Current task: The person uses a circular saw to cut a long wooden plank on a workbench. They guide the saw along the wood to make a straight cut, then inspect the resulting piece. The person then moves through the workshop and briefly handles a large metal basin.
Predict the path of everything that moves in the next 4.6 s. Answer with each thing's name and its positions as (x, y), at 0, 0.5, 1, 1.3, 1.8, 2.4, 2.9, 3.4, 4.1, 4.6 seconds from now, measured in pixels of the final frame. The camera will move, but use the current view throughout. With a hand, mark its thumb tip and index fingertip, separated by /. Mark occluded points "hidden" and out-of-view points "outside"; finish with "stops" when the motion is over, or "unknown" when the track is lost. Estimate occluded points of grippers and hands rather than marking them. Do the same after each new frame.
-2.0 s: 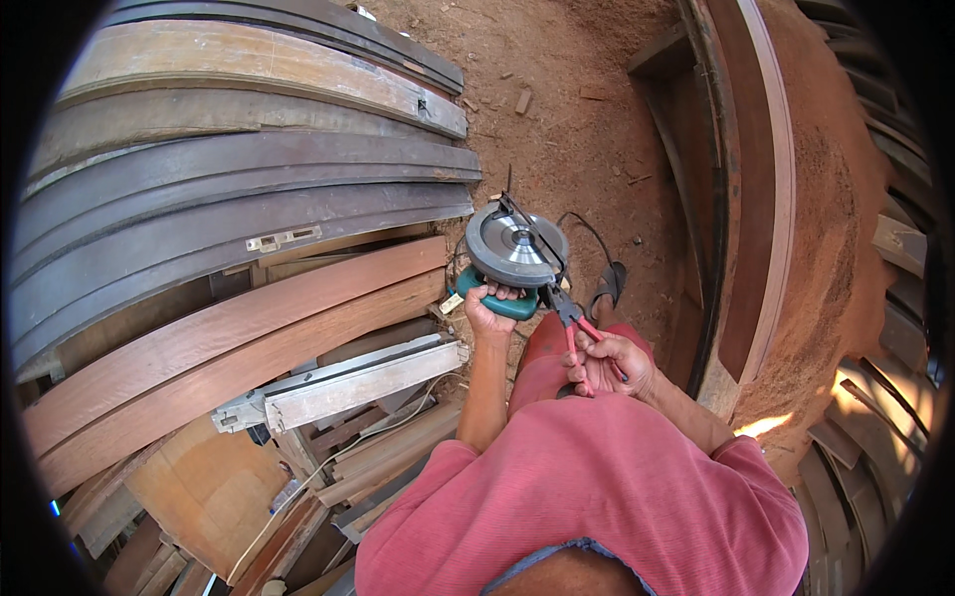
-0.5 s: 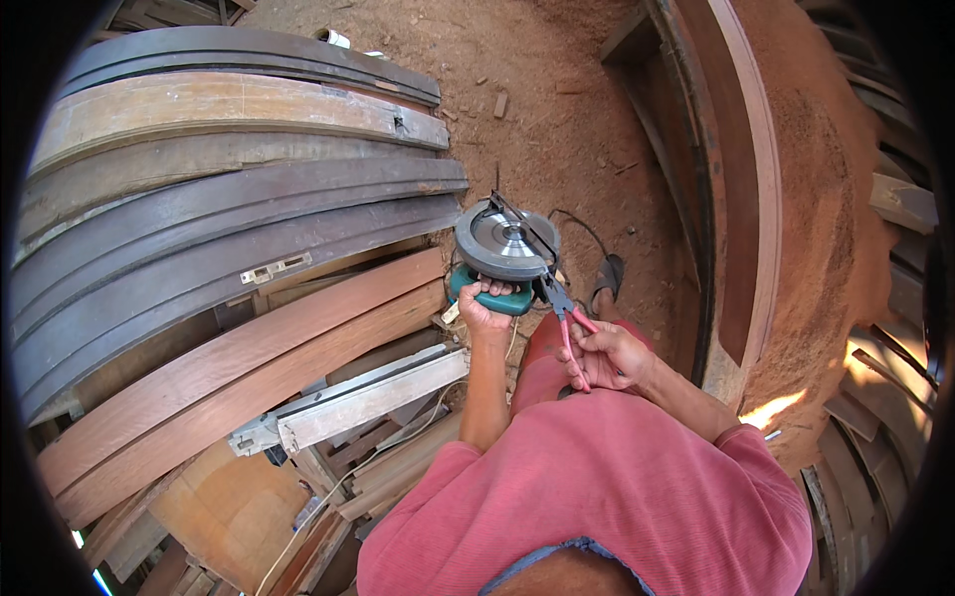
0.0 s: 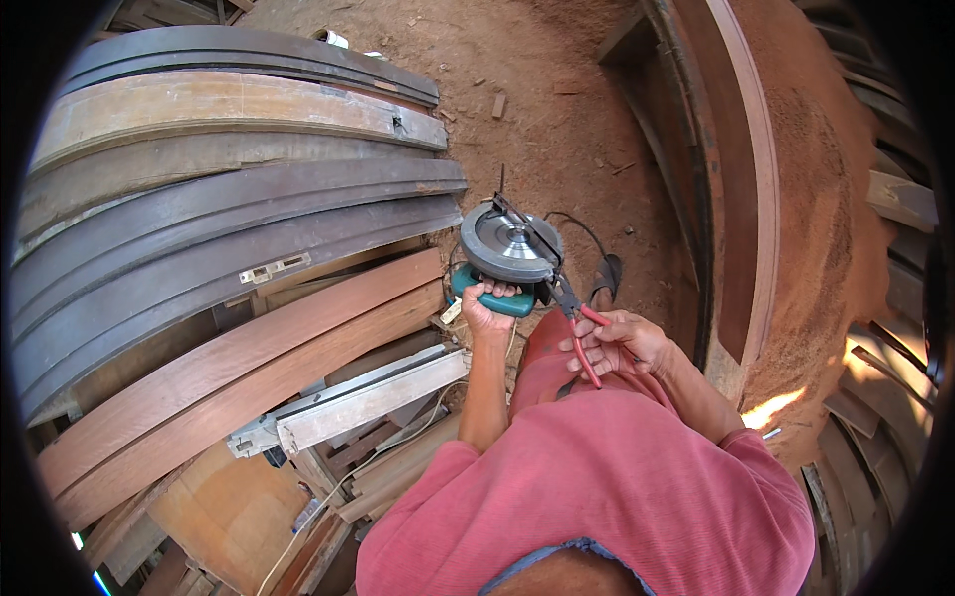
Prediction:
teal circular saw: (507, 256) (506, 257) (507, 262) (511, 273) (558, 316) (629, 309) (634, 316) (614, 315) stops
red-handled pliers: (575, 317) (575, 321) (575, 329) (599, 333) (776, 354) (739, 373) stops
left hand: (482, 287)/(484, 286) (478, 289)/(481, 288) (478, 290)/(481, 294) (481, 305)/(483, 302) (523, 357)/(524, 356) (589, 343)/(589, 344) (595, 356)/(595, 356) (572, 358)/(574, 359) stops
right hand: (599, 332)/(579, 333) (596, 335)/(585, 337) (585, 358)/(593, 344) (615, 362)/(611, 350) (759, 368)/(764, 360) (676, 398)/(680, 393) (615, 415)/(624, 407) (605, 425)/(610, 417) (612, 410)/(620, 404) (618, 398)/(623, 390)

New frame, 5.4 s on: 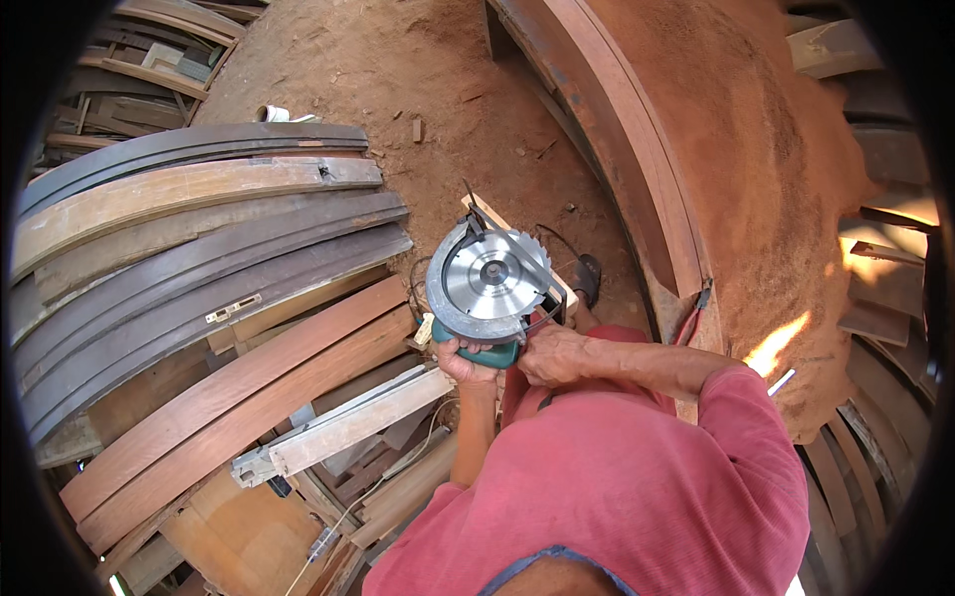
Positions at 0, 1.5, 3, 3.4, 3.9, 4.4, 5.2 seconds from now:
teal circular saw: (489, 286) (499, 313) (505, 294) (504, 295) (507, 290) stops
red-handled pliers: (694, 314) (699, 311) (576, 327) (568, 330) stops
left hand: (453, 343)/(457, 342) (449, 358)/(462, 326) (481, 315)/(482, 320) (485, 310)/(484, 316) (487, 306)/(485, 310) (487, 301)/(485, 303) (489, 300)/(481, 295)
right hand: (533, 377)/(544, 370) (676, 337)/(698, 326) (606, 360)/(598, 352) (598, 348)/(595, 360) (592, 351)/(593, 361) (594, 341)/(591, 352) (597, 342)/(589, 352)

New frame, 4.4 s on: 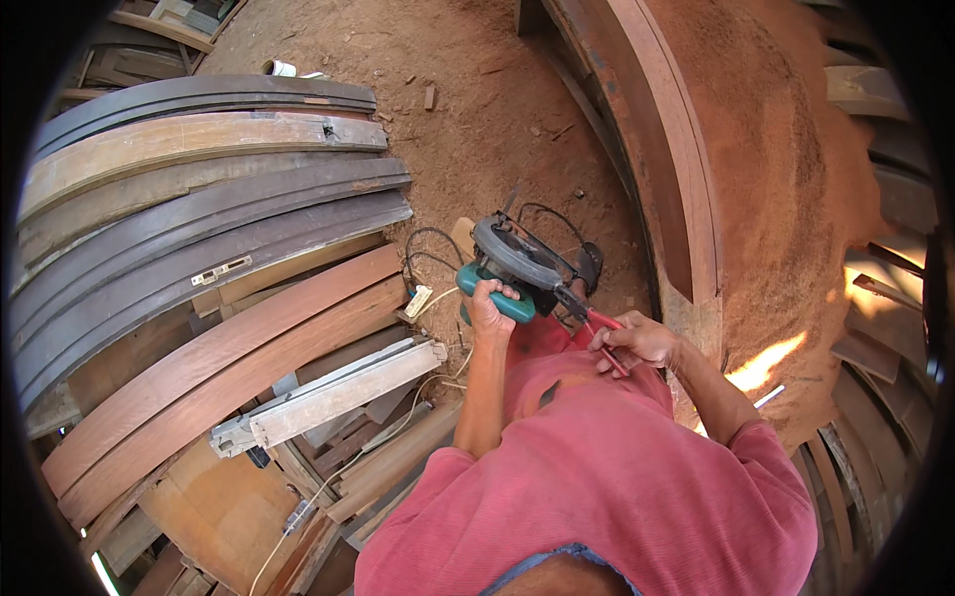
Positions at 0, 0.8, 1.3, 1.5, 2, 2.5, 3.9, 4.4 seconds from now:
teal circular saw: (513, 267) (515, 267) (519, 273) (518, 272) (516, 264) (515, 267) (512, 266) (512, 306)
red-handled pliers: (588, 317) (588, 319) (594, 321) (593, 324) (590, 318) (589, 325) (580, 304) (624, 242)
left hand: (493, 281)/(490, 284) (496, 280)/(488, 274) (501, 285)/(490, 276) (500, 285)/(490, 278) (499, 277)/(488, 265) (497, 282)/(484, 268) (486, 279)/(485, 285) (495, 321)/(494, 324)
right hand: (604, 336)/(599, 347) (606, 338)/(597, 347) (608, 353)/(607, 358) (606, 354)/(605, 358) (603, 346)/(601, 354) (598, 352)/(605, 365) (603, 339)/(606, 348) (612, 268)/(626, 268)

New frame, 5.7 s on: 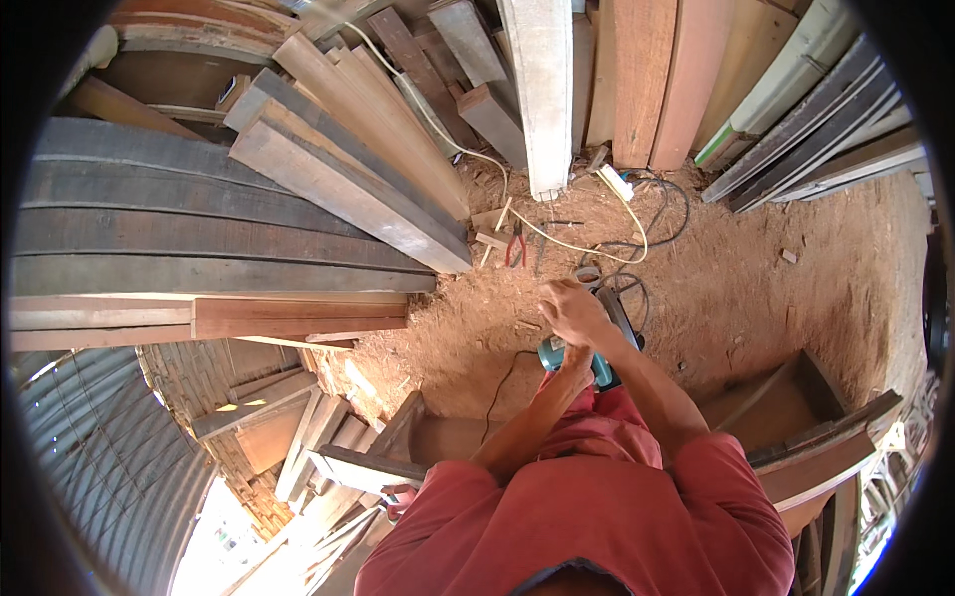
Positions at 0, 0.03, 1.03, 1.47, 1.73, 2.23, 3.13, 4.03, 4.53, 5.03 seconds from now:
teal circular saw: (600, 340) (602, 339) (657, 323) (678, 358) (678, 384) (680, 364) (641, 214) (616, 226) stops
white power strip with cord: (615, 183) (615, 183) (615, 183) (615, 183) (615, 183) (596, 222) (505, 282) stops
left hand: (592, 323)/(589, 319) (590, 323)/(590, 318) (629, 331)/(641, 340) (627, 244)/(605, 232) (635, 213)/(611, 219) (525, 266)/(524, 273) (577, 384)/(559, 354) (576, 369)/(555, 341) (577, 371)/(553, 342) (585, 372)/(560, 342)
right hand: (544, 305)/(547, 289) (552, 310)/(556, 294) (642, 354)/(651, 327) (667, 383)/(680, 374) (672, 403)/(679, 400) (681, 371)/(681, 376) (615, 234)/(616, 232) (578, 253)/(574, 244) (594, 187)/(596, 167) (588, 176)/(592, 173)

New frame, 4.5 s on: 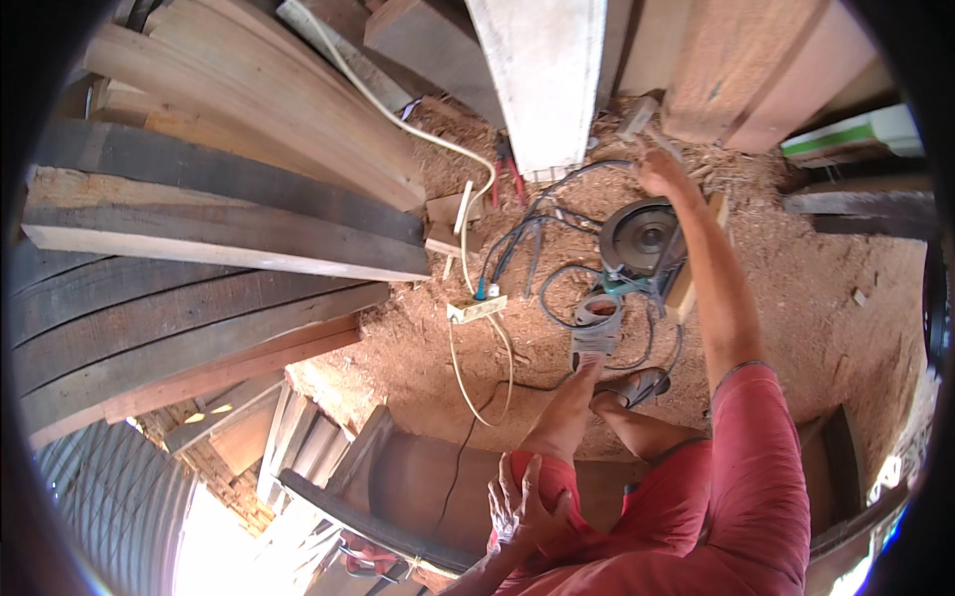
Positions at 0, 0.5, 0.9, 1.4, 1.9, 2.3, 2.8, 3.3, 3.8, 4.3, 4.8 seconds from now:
small wooden marking gauge: (640, 119) (626, 144) (536, 239) (633, 482) hidden hidden hidden hidden hidden hidden hidden
left hand: (567, 497)/(535, 456) (579, 501)/(546, 462) (584, 495)/(557, 458) (579, 476)/(572, 440) (556, 362)/(544, 355) (669, 368)/(661, 357) (755, 393)/(746, 380) (829, 423)/(822, 410) (811, 380)/(798, 352) (906, 336)/(899, 315) unknown
right hand: (628, 164)/(633, 130) (621, 145)/(627, 140) (524, 271)/(528, 255) (638, 474)/(643, 456) (690, 529)/(691, 520) (735, 595)/(738, 593) outside outside/(722, 592) outside unknown

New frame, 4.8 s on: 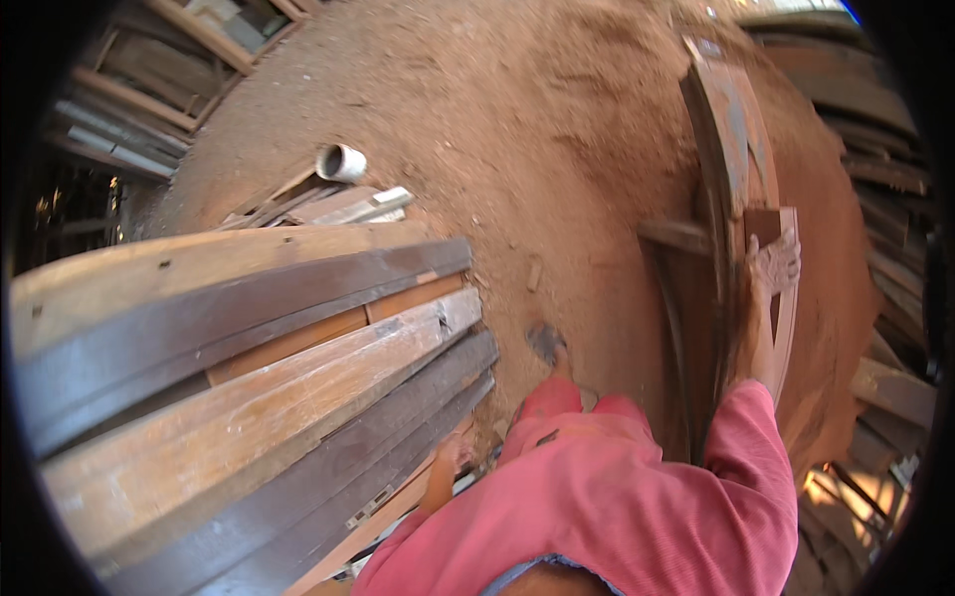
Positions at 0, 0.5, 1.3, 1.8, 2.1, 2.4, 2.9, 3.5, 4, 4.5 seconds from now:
left hand: (458, 427)/(460, 425) (487, 277)/(486, 275) (466, 163)/(468, 168) (394, 3)/(397, 13) (427, 4)/(430, 13) outside outside outside outside outside
right hand: (759, 242)/(793, 229) (758, 243)/(792, 230) outside (570, 6)/(579, 8) outside outside unknown

